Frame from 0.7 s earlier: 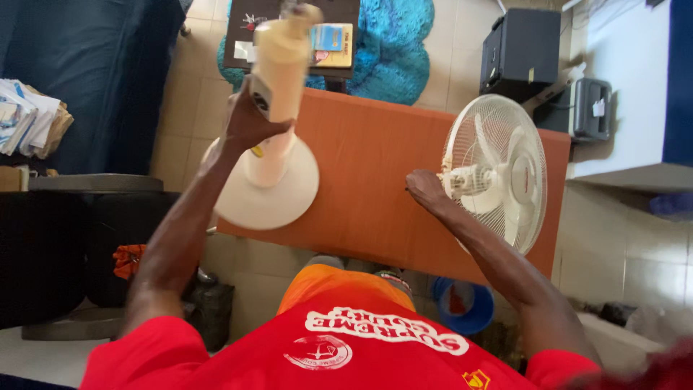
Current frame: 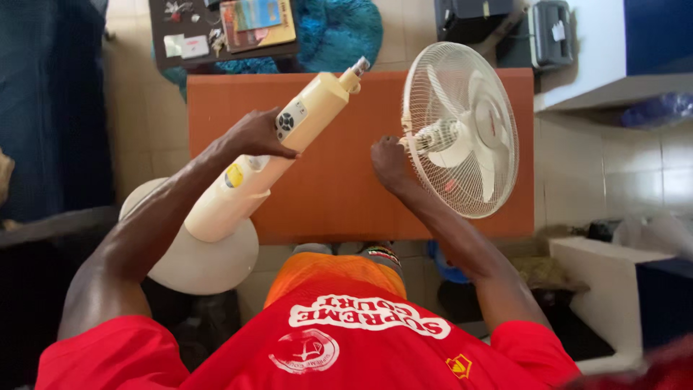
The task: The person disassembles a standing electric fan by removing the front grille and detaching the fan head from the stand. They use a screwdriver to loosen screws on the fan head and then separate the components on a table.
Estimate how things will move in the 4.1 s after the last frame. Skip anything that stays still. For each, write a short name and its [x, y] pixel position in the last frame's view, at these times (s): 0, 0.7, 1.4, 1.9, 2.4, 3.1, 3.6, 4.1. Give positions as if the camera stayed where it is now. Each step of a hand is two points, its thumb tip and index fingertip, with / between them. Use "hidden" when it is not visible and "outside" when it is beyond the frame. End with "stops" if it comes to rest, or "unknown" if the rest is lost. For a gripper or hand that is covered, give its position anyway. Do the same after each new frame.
cream fan stand with round base: [254, 173] [292, 148] [287, 157] [283, 151] [271, 141] [276, 162] [274, 157] [273, 156]
left hand: [295, 158]/[289, 119] [332, 135]/[317, 113] [336, 149]/[333, 134] [335, 152]/[335, 141] [331, 141]/[326, 131] [334, 162]/[325, 131] stops
right hand: [384, 152]/[384, 151] [423, 169]/[457, 131] [419, 173]/[451, 145] [411, 170]/[452, 148] [408, 163]/[450, 139] [408, 161]/[452, 137] [402, 159]/[448, 139] [402, 160]/[452, 141]

